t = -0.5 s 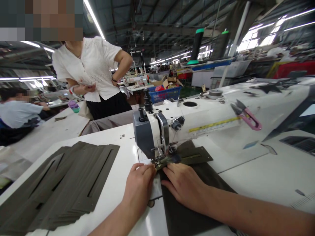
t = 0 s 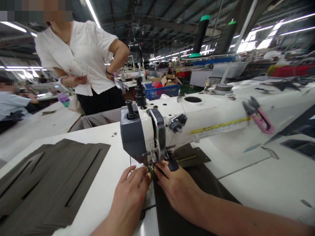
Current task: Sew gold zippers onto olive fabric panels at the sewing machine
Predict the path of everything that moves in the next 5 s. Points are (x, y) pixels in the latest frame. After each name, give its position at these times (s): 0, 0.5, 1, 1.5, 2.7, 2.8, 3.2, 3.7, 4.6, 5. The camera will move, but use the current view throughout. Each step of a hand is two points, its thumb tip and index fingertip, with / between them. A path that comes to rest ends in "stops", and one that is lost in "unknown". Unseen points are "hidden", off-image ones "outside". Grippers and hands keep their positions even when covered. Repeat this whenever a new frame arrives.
olive fabric panel with gold zipper: (190, 190) (186, 191) (186, 189) (179, 192) (182, 192) (183, 192) (183, 191) (185, 190) (184, 185) (184, 184)
right hand: (160, 178)/(154, 174) (160, 175)/(154, 174) (160, 176)/(151, 171) (172, 159)/(168, 167) (175, 150)/(174, 160) (174, 150)/(174, 160) (173, 149)/(175, 160) (161, 176)/(156, 177) (157, 170)/(154, 171) (157, 170)/(155, 173)

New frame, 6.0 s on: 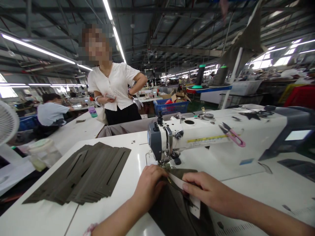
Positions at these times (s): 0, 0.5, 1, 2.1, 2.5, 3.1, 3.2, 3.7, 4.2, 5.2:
olive fabric panel with gold zipper: (180, 202) (185, 193) (188, 202) (186, 191) (184, 190) (186, 194) (187, 193) (184, 190) (183, 186) (178, 175)
left hand: (162, 180)/(167, 177) (167, 171)/(168, 173) (165, 203)/(168, 207) (161, 183)/(165, 183) (161, 181)/(167, 176) (163, 177)/(168, 175) (164, 176)/(168, 174) (163, 188)/(170, 185) (164, 182)/(170, 181) (160, 174)/(166, 174)
right hand: (181, 185)/(191, 196) (155, 222)/(151, 220) unknown

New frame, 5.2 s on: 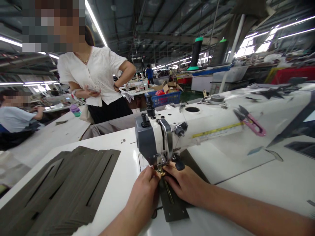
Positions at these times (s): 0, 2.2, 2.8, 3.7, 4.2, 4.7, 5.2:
olive fabric panel with gold zipper: (180, 180) (180, 175) (183, 180) (181, 172) (178, 168) (176, 167) (172, 164)
left hand: (157, 183)/(164, 181) (161, 184)/(169, 181) (166, 205)/(173, 201) (161, 186)/(165, 184) (159, 181)/(164, 179) (160, 185)/(163, 187) (158, 175)/(161, 177)
right hand: (168, 177)/(163, 176) (169, 161)/(170, 162) (178, 207)/(167, 202) (173, 188)/(162, 185) (169, 183)/(162, 176) (174, 183)/(164, 178) (168, 171)/(164, 175)

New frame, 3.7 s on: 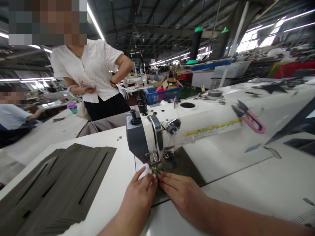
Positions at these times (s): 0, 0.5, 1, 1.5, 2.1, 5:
olive fabric panel with gold zipper: (175, 170) (172, 166) (170, 166) (167, 162) (167, 161) (193, 191)
left hand: (153, 185)/(159, 183) (153, 180)/(158, 177) (153, 184)/(156, 186) (151, 174)/(155, 176) (150, 173)/(154, 176) (154, 189)/(158, 184)
right hand: (166, 188)/(156, 184) (163, 182)/(156, 175) (167, 182)/(158, 176) (162, 170)/(158, 174) (163, 168)/(159, 174) unknown

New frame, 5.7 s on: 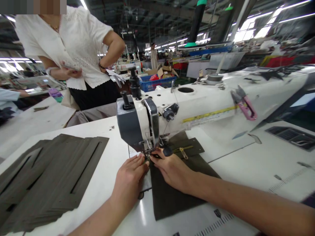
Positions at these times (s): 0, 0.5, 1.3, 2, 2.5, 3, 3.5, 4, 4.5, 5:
olive fabric panel with gold zipper: (180, 177) (178, 176) (176, 171) (175, 171) (175, 174) (177, 176) (177, 174) (180, 172) (180, 171) (179, 168)
left hand: (146, 167)/(151, 166) (147, 164)/(150, 165) (144, 160)/(148, 163) (145, 160)/(147, 162) (146, 161)/(148, 163) (146, 163)/(147, 166) (145, 165)/(147, 166) (145, 166)/(148, 168) (145, 162)/(148, 165) (145, 161)/(148, 164)
right hand: (158, 163)/(149, 163) (157, 161)/(150, 163) (155, 158)/(149, 161) (164, 141)/(166, 149) (164, 138)/(168, 150) (163, 138)/(167, 151) (163, 137)/(167, 150) (158, 162)/(150, 162) (156, 160)/(151, 164) (155, 158)/(150, 163)

